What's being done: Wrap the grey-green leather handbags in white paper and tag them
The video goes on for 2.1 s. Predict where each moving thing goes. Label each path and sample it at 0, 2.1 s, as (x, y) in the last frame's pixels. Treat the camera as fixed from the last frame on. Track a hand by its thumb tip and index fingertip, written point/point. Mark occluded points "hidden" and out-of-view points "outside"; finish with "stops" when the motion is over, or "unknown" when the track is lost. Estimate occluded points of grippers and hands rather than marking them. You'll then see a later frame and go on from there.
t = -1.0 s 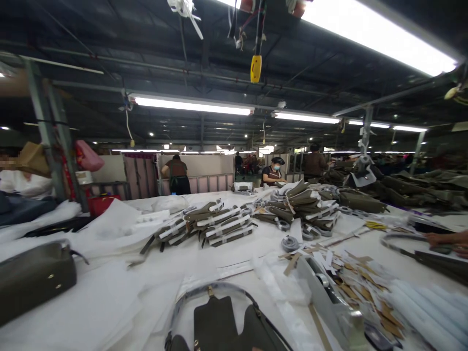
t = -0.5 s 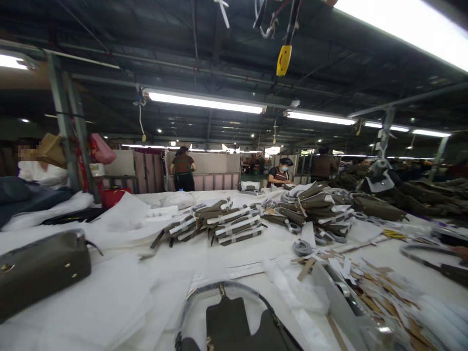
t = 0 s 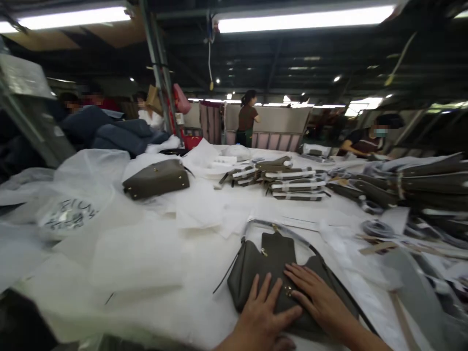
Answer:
grey-green leather handbag: (282, 281) (264, 280)
left hand: (291, 350)/(299, 311) (271, 311)/(297, 306)
right hand: (295, 290)/(285, 270) outside

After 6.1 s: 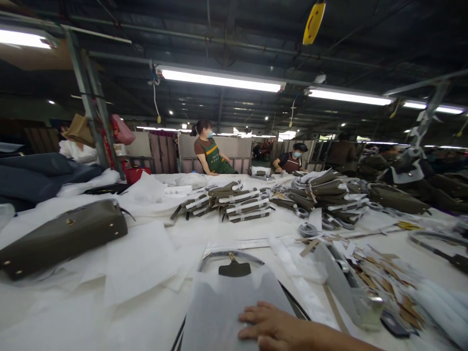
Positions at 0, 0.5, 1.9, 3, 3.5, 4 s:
grey-green leather handbag: hidden hidden (237, 321) hidden hidden (239, 310)
thin white paper sheet: (233, 310) (233, 317) (239, 319) (242, 296) (241, 301) (239, 305)
right hand: (259, 344)/(239, 334) (254, 347)/(236, 316) outside/(235, 322) (251, 334)/(235, 320) unknown

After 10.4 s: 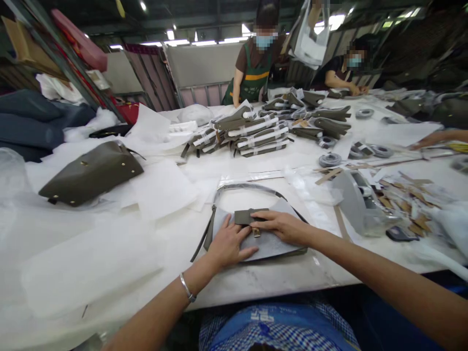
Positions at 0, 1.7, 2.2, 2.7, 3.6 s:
thin white paper sheet: (263, 237) (262, 223) stops
white rectangular foam pad: hidden hidden outside (360, 225) (247, 239)
right hand: (265, 227)/(251, 225) outside unknown

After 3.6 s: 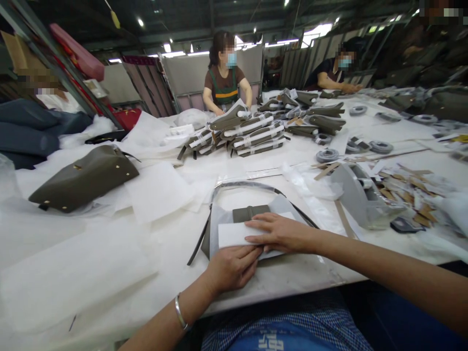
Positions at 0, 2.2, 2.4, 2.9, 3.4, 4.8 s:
white rectangular foam pad: (245, 236) hidden (261, 228) (259, 229) (262, 230) (258, 232)
white foam tube: hidden (300, 260) (270, 280) (274, 262) hidden hidden
right hand: (263, 249)/(247, 240) (344, 257)/(331, 239) (311, 267)/(295, 259) (285, 253)/(274, 250) (296, 247)/(278, 237) (309, 243)/(303, 229)

